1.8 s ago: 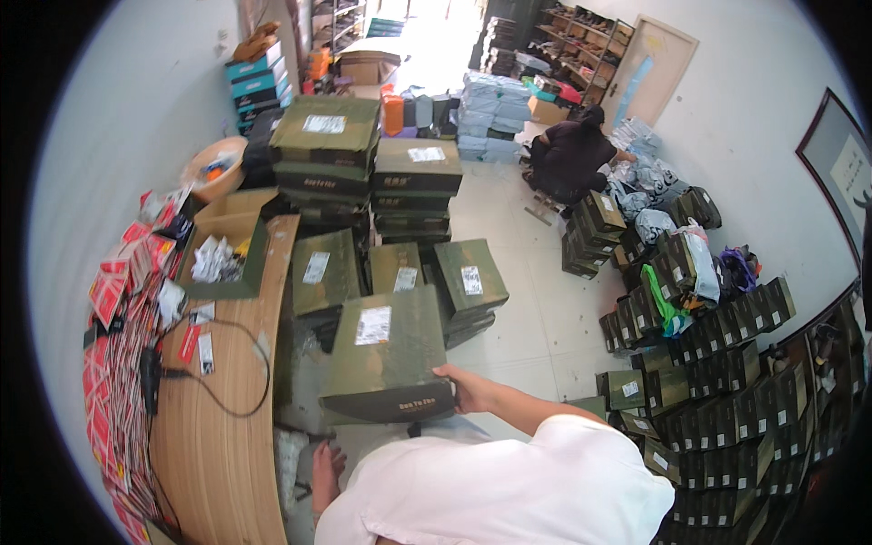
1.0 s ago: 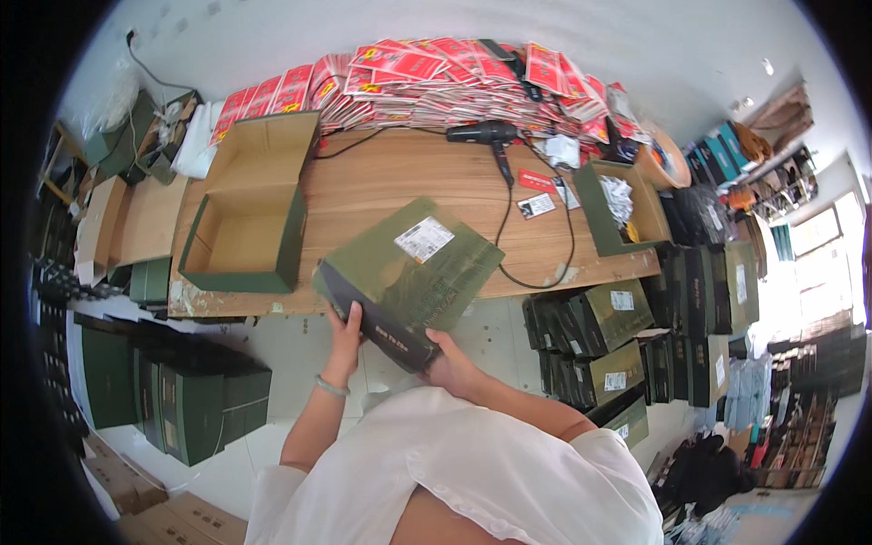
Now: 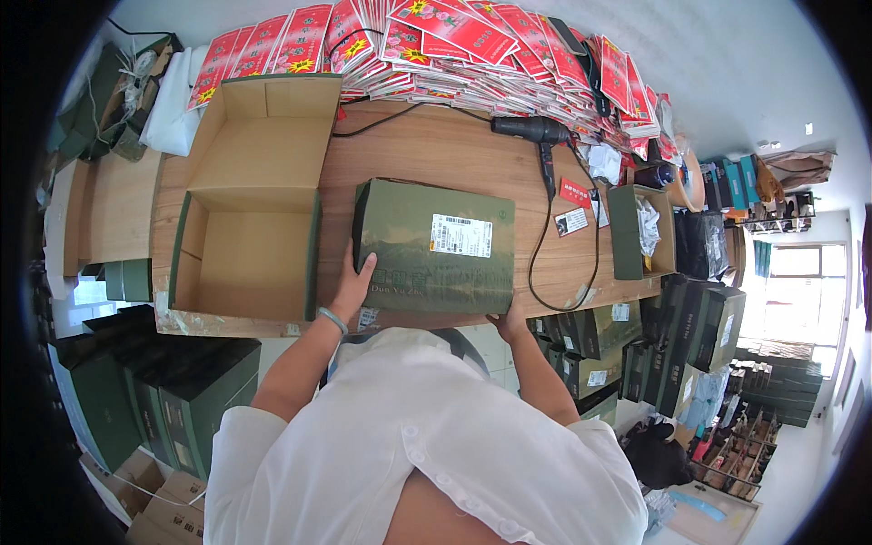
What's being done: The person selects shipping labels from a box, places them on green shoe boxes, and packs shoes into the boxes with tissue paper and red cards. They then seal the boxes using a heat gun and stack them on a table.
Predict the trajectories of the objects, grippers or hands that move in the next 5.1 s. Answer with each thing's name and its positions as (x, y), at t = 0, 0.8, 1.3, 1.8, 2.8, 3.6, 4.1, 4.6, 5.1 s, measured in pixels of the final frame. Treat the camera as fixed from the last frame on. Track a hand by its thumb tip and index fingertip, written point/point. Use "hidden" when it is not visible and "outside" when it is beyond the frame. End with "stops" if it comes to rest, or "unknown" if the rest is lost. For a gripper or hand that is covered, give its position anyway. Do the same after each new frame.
green shoe box with shipping label: (435, 248) (436, 185) stops
patterned white tissue paper: hidden (438, 287) (464, 285) (523, 244) (346, 196) (279, 212) (272, 216) (255, 219) (259, 214)
left hand: (374, 255)/(353, 238) (364, 276)/(353, 261) (383, 306)/(364, 278) (396, 260)/(387, 244) (229, 260)/(227, 257) (199, 269)/(203, 269) (211, 283)/(214, 284) (203, 293)/(206, 293) (211, 291)/(213, 294)
right hand: (515, 285)/(498, 283) (482, 277)/(477, 256) (475, 272)/(480, 262) (648, 198)/(658, 196) (493, 23)/(501, 25) (277, 93)/(296, 49) (256, 175)/(270, 158) (230, 171)/(242, 153) (256, 153)/(254, 151)

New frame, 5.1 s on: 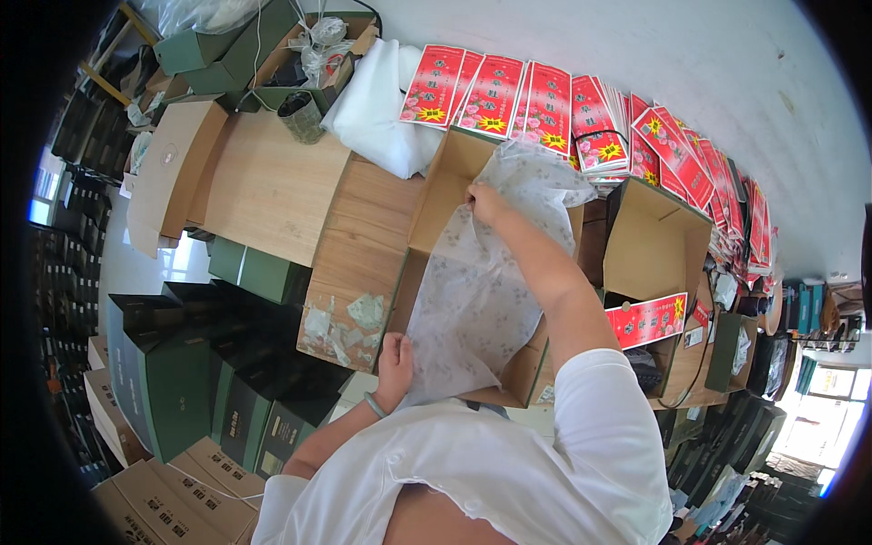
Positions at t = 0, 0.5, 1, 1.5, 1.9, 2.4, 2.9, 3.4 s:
patterned white tissue paper: (484, 279) (478, 268) (467, 263) (467, 268) (471, 257) (491, 269) stops
gray and black sneaker: (643, 368) (643, 368) (643, 368) (643, 368) (643, 368) (602, 368) (634, 376) (623, 388)
left hand: (407, 340)/(405, 341) (408, 335)/(399, 334) (406, 332)/(394, 313) (403, 350)/(435, 305) (391, 346)/(425, 305) (445, 367)/(447, 351) (459, 363)/(456, 346) (446, 356)/(437, 330)
right hand: (469, 201)/(464, 197) (449, 234)/(441, 207) (433, 308)/(427, 276) (472, 366)/(473, 313) (483, 355)/(480, 319) (616, 382)/(634, 347) (632, 386)/(644, 360) (632, 403)/(651, 380)

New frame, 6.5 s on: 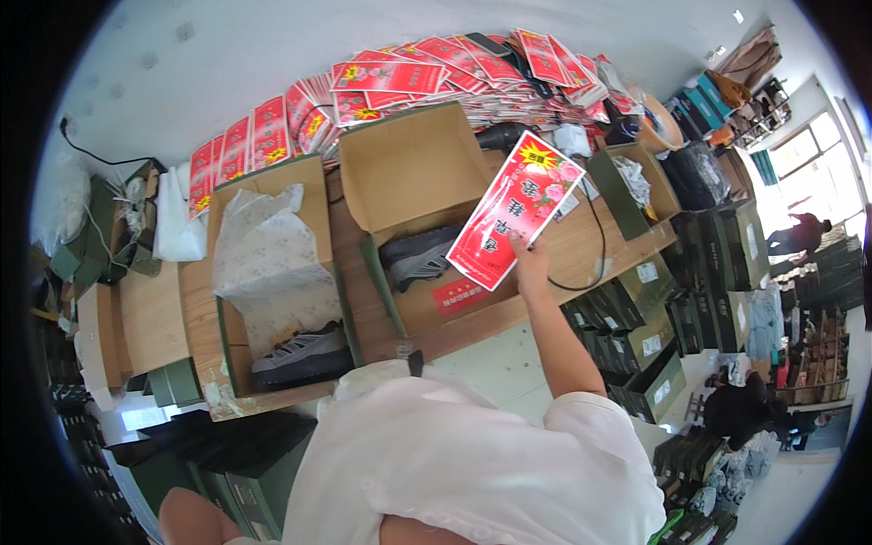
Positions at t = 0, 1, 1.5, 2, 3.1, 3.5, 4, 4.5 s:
gray and black sneaker: (302, 357) (302, 357) (303, 360) (295, 366) (295, 368) (283, 366) (237, 359) (237, 359)
gray and black sneaker: (422, 256) (425, 256) (381, 224) (271, 320) (287, 324) stops
long red insole packet: (516, 210) (400, 176) stops
small red card: (459, 294) (459, 294) (459, 294) (459, 294) (442, 276) (260, 291) hidden hidden
right hand: (511, 234)/(512, 229) (466, 260)/(451, 222) (438, 253)/(440, 211) (308, 325)/(290, 293) (446, 272)/(449, 264) (282, 284)/(281, 276) (419, 179)/(416, 184) (402, 178)/(399, 176)

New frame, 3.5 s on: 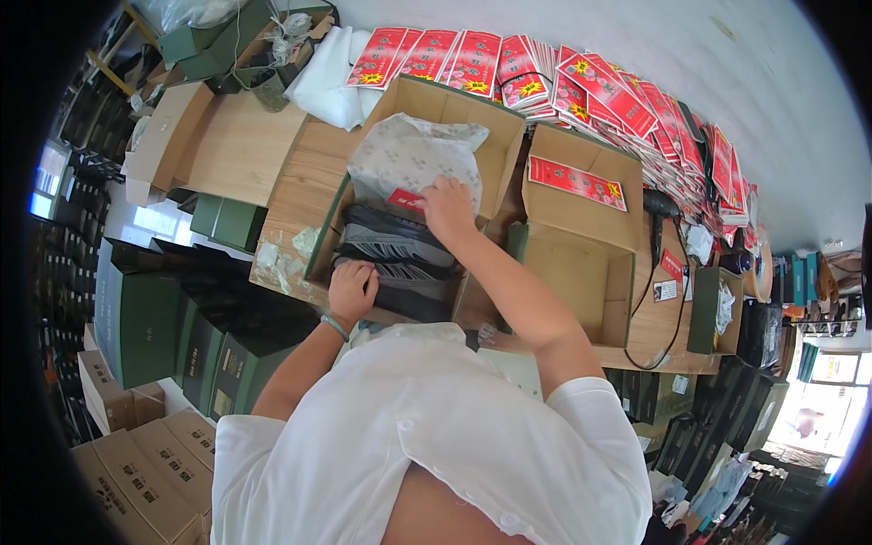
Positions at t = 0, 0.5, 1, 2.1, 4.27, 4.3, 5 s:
patterned white tissue paper: (416, 161) (416, 161) (416, 161) (416, 161) (419, 168) (420, 170) (412, 183)
gray and black sneaker: (402, 289) (359, 257) stops
long red insole packet: (576, 183) (573, 183) (575, 182) (456, 243) (410, 213) stops
left hand: (375, 274)/(373, 271) (372, 275)/(370, 274) (367, 266)/(370, 263) (402, 255)/(402, 223) (353, 225)/(360, 216) (353, 229)/(360, 219) (348, 192)/(363, 188)
right hand: (426, 206)/(430, 198) (578, 192)/(572, 193) (568, 182)/(567, 179) (472, 261)/(463, 268) (458, 145)/(466, 136) (452, 145)/(458, 135) (362, 220)/(362, 210)

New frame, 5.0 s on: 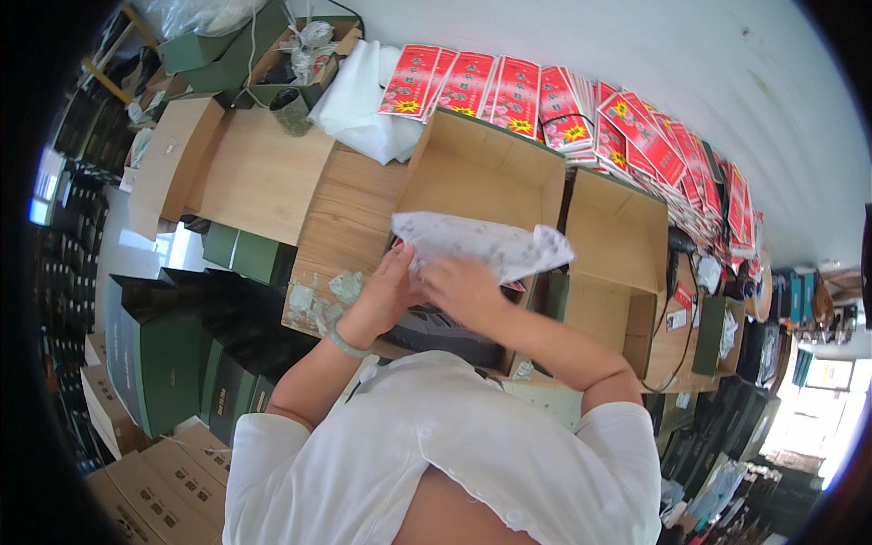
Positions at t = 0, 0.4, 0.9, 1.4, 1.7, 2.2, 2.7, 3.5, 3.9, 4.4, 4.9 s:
green shoe box without shipping label: (470, 245) (470, 245) (470, 245) (470, 245) (470, 245) (470, 245) (470, 245) (470, 245) (469, 258) (465, 226) (457, 273)
patterned white tissue paper: (477, 248) (446, 305) (439, 338) (442, 347) (442, 330) (443, 325) (439, 317) (437, 318) (445, 300) (445, 300) hidden
left hand: (413, 257)/(422, 247) (393, 304)/(393, 292) (376, 340)/(358, 303) (407, 360)/(409, 344) (417, 352)/(406, 340) (404, 349)/(393, 343) (397, 350)/(380, 341) (395, 361)/(380, 348) (391, 354)/(380, 344) (380, 328)/(349, 281) (366, 266)/(371, 257)
right hand: (428, 287)/(428, 276) (512, 348)/(504, 324) (484, 396)/(475, 387) (457, 371)/(466, 356) (449, 359)/(459, 352) (470, 358)/(481, 363) (470, 359)/(476, 370) (454, 365)/(464, 376) (529, 274)/(538, 291) (542, 220)/(541, 209) (544, 294)/(539, 290)

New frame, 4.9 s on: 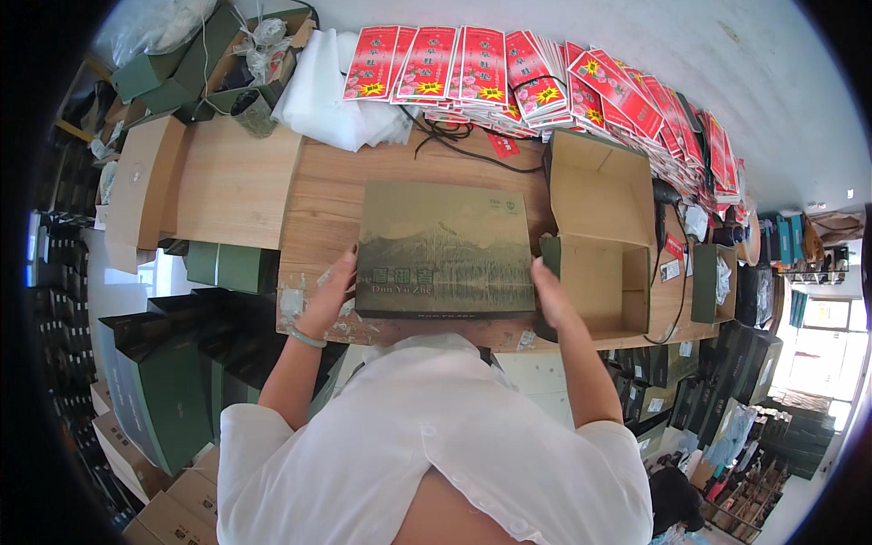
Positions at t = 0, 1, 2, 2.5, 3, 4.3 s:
green shoe box with shipping label: (599, 252) (599, 252) (565, 249) (551, 258) (551, 251) (574, 252)
green shoe box without shipping label: (444, 251) (344, 194) (324, 206) stops
black hair dryer: (665, 193) (665, 193) (665, 193) (665, 193) (665, 193) (632, 184)
left hand: (351, 259)/(355, 249) (297, 247)/(305, 235) (494, 316)/(477, 293) (456, 281)/(446, 275) (475, 276)/(462, 263) (569, 330)/(576, 271)
right hand: (535, 259)/(529, 255) (332, 304)/(327, 246) (620, 226)/(619, 232) (623, 281)/(623, 275) (621, 301)/(611, 293) (633, 219)/(640, 214)

